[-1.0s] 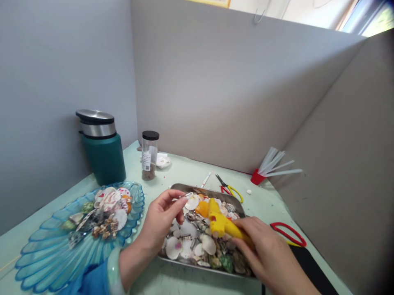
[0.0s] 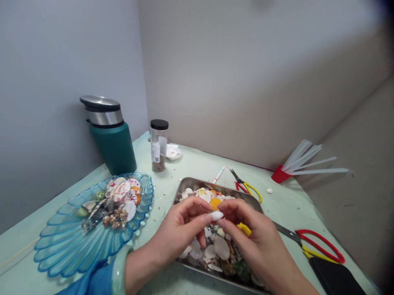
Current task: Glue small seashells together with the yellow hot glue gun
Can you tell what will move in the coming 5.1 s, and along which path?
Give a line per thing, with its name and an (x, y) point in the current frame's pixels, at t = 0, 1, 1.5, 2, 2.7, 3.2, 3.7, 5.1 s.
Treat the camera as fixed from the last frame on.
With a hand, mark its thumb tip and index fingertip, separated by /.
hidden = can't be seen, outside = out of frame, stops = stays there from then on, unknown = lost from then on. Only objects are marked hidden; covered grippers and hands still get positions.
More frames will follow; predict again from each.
white seashell on a metal clip: (216, 216) (212, 216) (212, 214) (212, 218) (214, 219) (214, 221) (214, 221) (207, 208)
left hand: (216, 215)/(213, 212) (217, 220)/(211, 209) (216, 218)/(210, 209) (219, 226)/(213, 214) (217, 226)/(216, 216) (217, 227)/(218, 218) (218, 226)/(223, 220) (210, 226)/(207, 205)
right hand: (222, 217)/(218, 213) (221, 221)/(219, 225) (223, 220)/(219, 222) (219, 221)/(216, 226) (219, 222)/(218, 235) stops

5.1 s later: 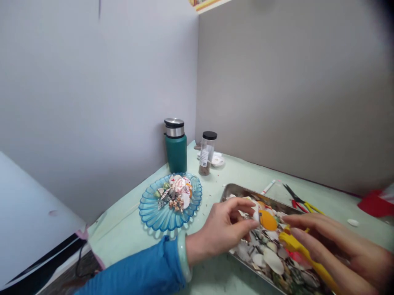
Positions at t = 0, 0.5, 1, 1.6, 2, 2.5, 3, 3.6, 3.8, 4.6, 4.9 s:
yellow hot glue gun: (294, 243) (294, 243) (294, 243) (304, 239) (389, 246) outside outside outside outside (389, 256) (386, 254)
white seashell on a metal clip: (256, 214) (175, 181) (181, 190) (176, 196) stops
left hand: (262, 225)/(257, 208) (175, 186)/(179, 181) (184, 190)/(187, 189) (258, 245)/(255, 252) (280, 227)/(273, 231) (289, 224)/(287, 225) (299, 225)/(301, 227) (299, 225)/(301, 228) (293, 223)/(303, 227) (271, 221)/(279, 224) (282, 215)/(292, 218)

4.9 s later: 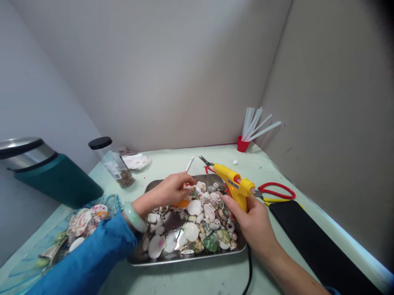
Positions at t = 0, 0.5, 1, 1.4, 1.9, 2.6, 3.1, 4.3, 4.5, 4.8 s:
left hand: (190, 189)/(198, 187) (199, 184)/(204, 183) (182, 195)/(187, 192) (185, 201)/(188, 198) (180, 197)/(184, 197) (186, 205)/(185, 197) (184, 199)/(183, 200) (184, 199)/(188, 199) (189, 205)/(193, 204) (177, 203)/(178, 205)
right hand: (225, 195)/(226, 194) (225, 195)/(225, 192) (222, 197)/(223, 193) (222, 198)/(223, 194) (221, 199)/(223, 192) (221, 199)/(223, 196) stops

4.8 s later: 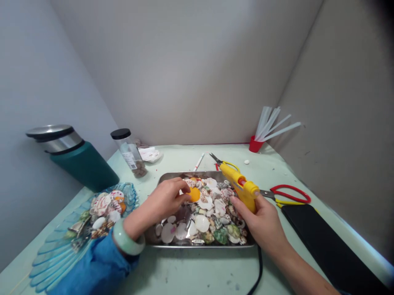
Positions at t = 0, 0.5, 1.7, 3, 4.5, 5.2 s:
yellow hot glue gun: (241, 183) (226, 190) (233, 195) stops
left hand: (188, 195)/(189, 197) (162, 204)/(162, 210) (161, 190)/(164, 192) (176, 212)/(179, 214) (181, 207)/(184, 208) (177, 213)/(181, 214)
right hand: (231, 196)/(234, 193) (220, 206)/(228, 213) (220, 208)/(221, 201) (221, 208)/(223, 202) stops

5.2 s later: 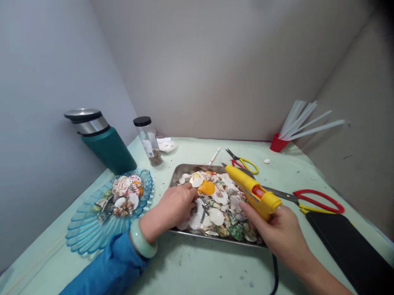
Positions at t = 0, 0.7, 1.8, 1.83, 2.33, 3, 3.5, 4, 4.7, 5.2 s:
yellow hot glue gun: (255, 193) (256, 191) (224, 187) (225, 187) (240, 209) (220, 216) (228, 212) (234, 208) stops
small metal hair clip: hidden (201, 198) (203, 207) (203, 205) (194, 190) (188, 188) (190, 190) (192, 190) stops
left hand: (192, 203)/(196, 204) (202, 203)/(197, 200) (202, 209)/(202, 212) (201, 207)/(201, 210) (191, 194)/(191, 198) (186, 191)/(186, 195) (187, 193)/(188, 195) (188, 194)/(190, 196) stops
right hand: (240, 204)/(242, 201) (241, 203)/(250, 217) (209, 199)/(213, 203) (211, 198)/(214, 202) (225, 223)/(228, 224) (220, 228)/(213, 215) unknown

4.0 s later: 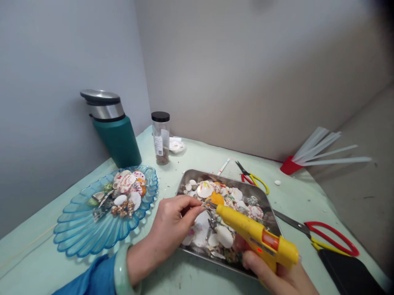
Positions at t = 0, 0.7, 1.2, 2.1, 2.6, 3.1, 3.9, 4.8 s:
right hand: (245, 254)/(237, 249) (241, 250)/(230, 236) (240, 250)/(238, 253) (240, 246)/(241, 257) (240, 246)/(242, 260) (238, 247)/(236, 254) (236, 252)/(235, 251) unknown

